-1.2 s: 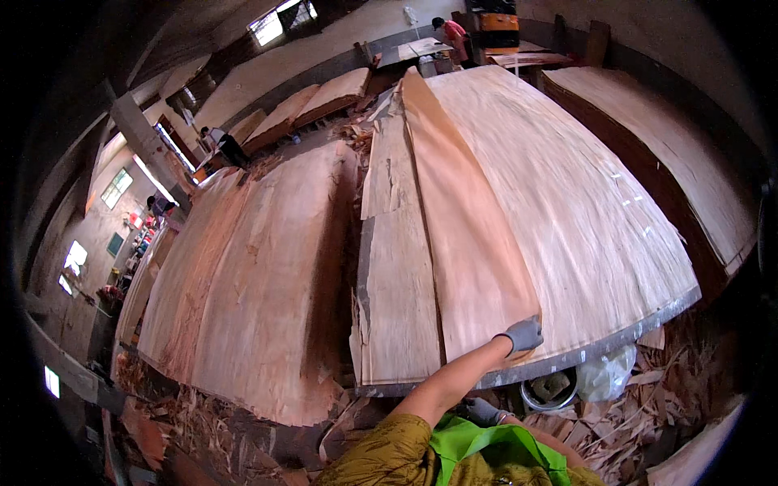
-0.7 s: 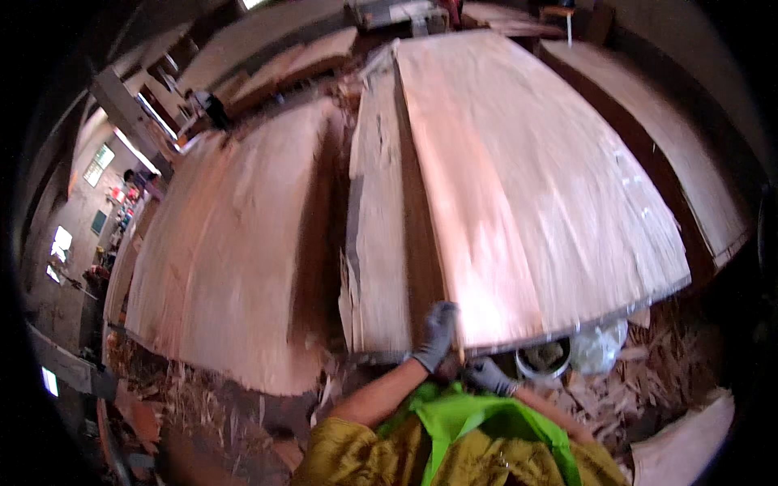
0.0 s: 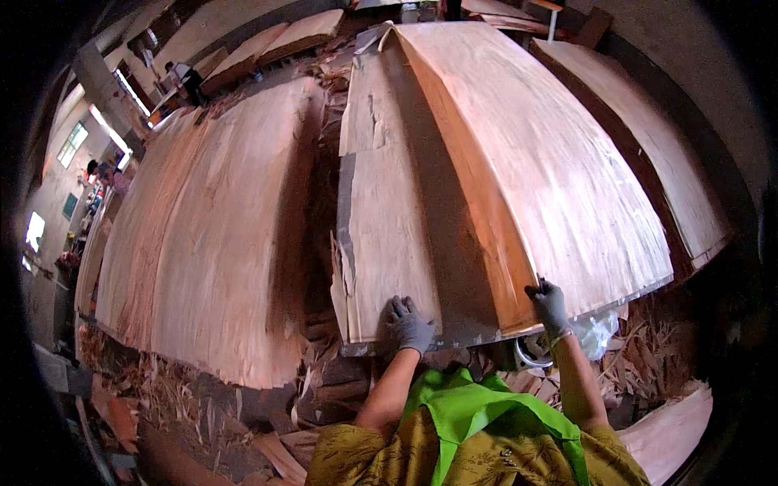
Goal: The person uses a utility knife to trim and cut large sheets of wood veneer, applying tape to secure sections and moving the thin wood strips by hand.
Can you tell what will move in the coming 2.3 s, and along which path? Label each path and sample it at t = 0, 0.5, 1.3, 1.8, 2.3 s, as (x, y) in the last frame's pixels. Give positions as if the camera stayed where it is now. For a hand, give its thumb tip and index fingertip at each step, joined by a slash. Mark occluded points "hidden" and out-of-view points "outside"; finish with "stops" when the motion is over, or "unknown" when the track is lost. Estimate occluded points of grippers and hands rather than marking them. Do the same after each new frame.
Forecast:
large wood veneer sheet: (523, 170) (526, 161) (580, 173) (639, 210) (688, 194)
narrow ragged veneer strip: (387, 249) (390, 248) (336, 309) hidden hidden
left hand: (433, 320)/(409, 292) (406, 311)/(380, 288) (332, 380)/(327, 380) (434, 378)/(421, 373) (607, 354)/(603, 353)
right hand: (527, 288)/(531, 287) (540, 290)/(546, 285) (601, 297)/(605, 295) (668, 295)/(666, 299) (722, 265)/(720, 266)

